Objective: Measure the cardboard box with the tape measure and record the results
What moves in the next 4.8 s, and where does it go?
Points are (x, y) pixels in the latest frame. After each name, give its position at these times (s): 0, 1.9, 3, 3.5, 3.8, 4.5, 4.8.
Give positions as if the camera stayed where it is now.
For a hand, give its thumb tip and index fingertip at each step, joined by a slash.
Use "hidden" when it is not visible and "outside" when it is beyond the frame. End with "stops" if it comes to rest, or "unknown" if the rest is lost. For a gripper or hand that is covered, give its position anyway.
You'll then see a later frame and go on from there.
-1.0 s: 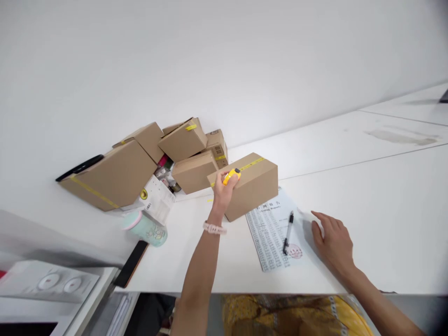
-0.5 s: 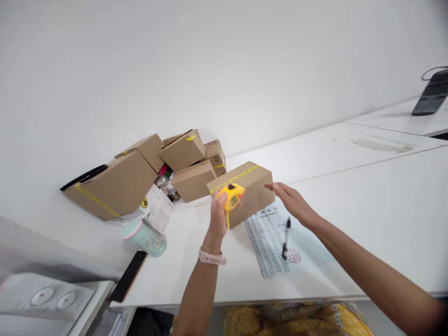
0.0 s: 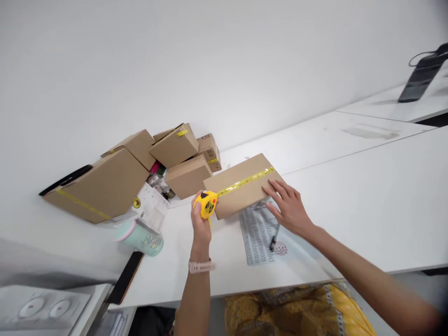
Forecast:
yellow tape measure: (207, 203) (257, 266) (199, 214) (210, 212) (210, 212) (293, 274) (310, 284)
cardboard box with yellow tape: (244, 187) (272, 211) stops
left hand: (198, 201)/(203, 194) (248, 275)/(246, 224) (197, 206)/(207, 206) (206, 205)/(217, 206) (207, 207)/(218, 205) (296, 276)/(294, 263) (306, 279)/(304, 266)
right hand: (268, 204)/(264, 190) (288, 240)/(274, 257) (305, 183)/(312, 197) (294, 188)/(301, 202) (293, 188)/(302, 202) (253, 175)/(264, 180) (254, 181)/(261, 185)

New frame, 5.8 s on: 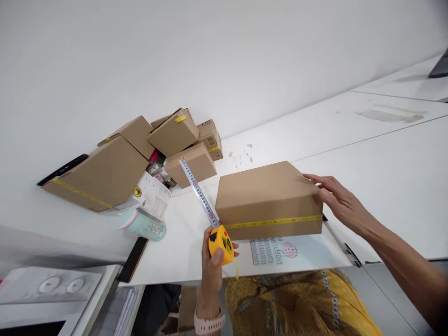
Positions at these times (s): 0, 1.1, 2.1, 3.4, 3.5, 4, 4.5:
yellow tape measure: (221, 245) (289, 281) (290, 292) (215, 207) (224, 193) (229, 188) (229, 188)
cardboard box with yellow tape: (270, 201) (268, 192) (268, 195) (257, 185) stops
black and clear pen: (352, 254) (352, 254) (352, 254) (352, 254) (336, 231) (343, 230) (329, 162)
left hand: (222, 245)/(215, 227) (302, 310)/(287, 261) (302, 329)/(288, 268) (227, 212)/(214, 193) (228, 202)/(224, 181) (233, 198)/(234, 188) (233, 199)/(236, 185)
right hand: (313, 186)/(302, 176) (287, 161)/(272, 157) (283, 166)/(262, 162) (320, 196)/(322, 190) (323, 206)/(329, 205) (329, 213)/(332, 217) (309, 160)/(310, 156)

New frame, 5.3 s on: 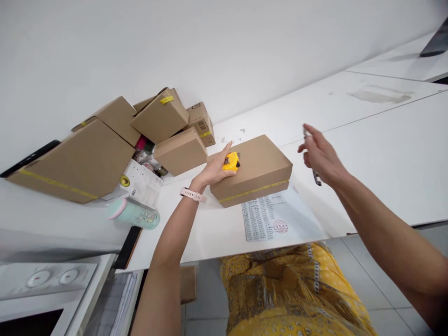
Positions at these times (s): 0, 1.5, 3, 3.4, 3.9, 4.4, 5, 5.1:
black and clear pen: hidden (300, 202) (304, 207) (305, 206) (307, 207) (309, 208) stops
left hand: (234, 171)/(232, 140) (296, 248)/(283, 221) unknown

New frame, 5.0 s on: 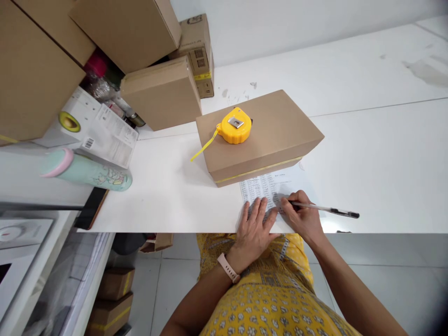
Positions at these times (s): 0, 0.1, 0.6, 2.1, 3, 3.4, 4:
yellow tape measure: (236, 126) (236, 126) (236, 126) (236, 126) (269, 160) (220, 148) (184, 145)
black and clear pen: (324, 209) (324, 208) (326, 208) (319, 214) (328, 227) stops
left hand: (280, 234)/(274, 208) (280, 234)/(275, 208) (280, 234)/(274, 208) (282, 232)/(276, 211) (280, 148)/(270, 139) (217, 137)/(217, 131) (173, 130)/(181, 139)
right hand: (282, 199)/(289, 206) (282, 199)/(290, 207) (281, 197)/(290, 206) (296, 191)/(294, 188) (333, 161)/(293, 173) (348, 96)/(334, 127) (292, 105)/(297, 121)

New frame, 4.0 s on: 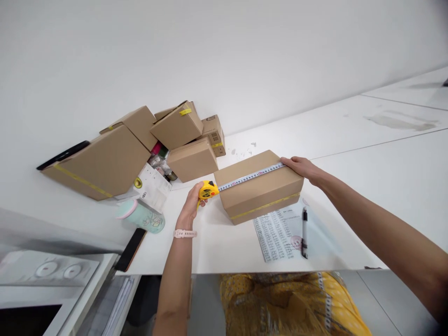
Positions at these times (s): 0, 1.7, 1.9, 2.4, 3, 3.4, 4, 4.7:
yellow tape measure: (209, 190) (290, 208) (291, 207) (285, 211) (219, 208) (274, 233) (285, 240) (280, 239)
cardboard box with yellow tape: (258, 187) (258, 187) (258, 187) (256, 185) (261, 187) (261, 179) stops
left hand: (204, 182)/(207, 186) (289, 193)/(288, 198) (291, 191)/(288, 198) (291, 205)/(279, 202) (223, 203)/(215, 197) (284, 238)/(269, 217) (294, 246)/(279, 224) (291, 249)/(273, 223)
right hand: (279, 159)/(287, 167) (258, 155)/(253, 155) (256, 157)/(252, 157) (266, 144)/(259, 147) (293, 164)/(291, 152) (283, 150)/(285, 152) (281, 154)/(260, 151) (277, 155)/(263, 149)

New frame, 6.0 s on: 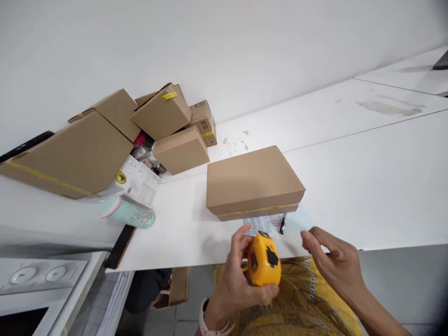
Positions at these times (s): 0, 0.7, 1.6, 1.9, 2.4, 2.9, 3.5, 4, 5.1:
yellow tape measure: (264, 260) (245, 174) (249, 158) stops
cardboard box with yellow tape: (253, 183) (259, 180) (258, 166) stops
black and clear pen: (283, 222) (288, 217) (305, 211) (308, 216) (320, 213) (303, 216) stops
left hand: (278, 291)/(248, 226) (263, 202)/(249, 167) (278, 241)/(267, 215) (290, 262)/(270, 224) (294, 257)/(284, 232) stops
right hand: (299, 231)/(309, 250) (285, 216)/(288, 218) (311, 223)/(300, 219) (320, 213)/(308, 214) (301, 215)/(299, 215) (282, 218)/(287, 219) (280, 220)/(292, 227) stops

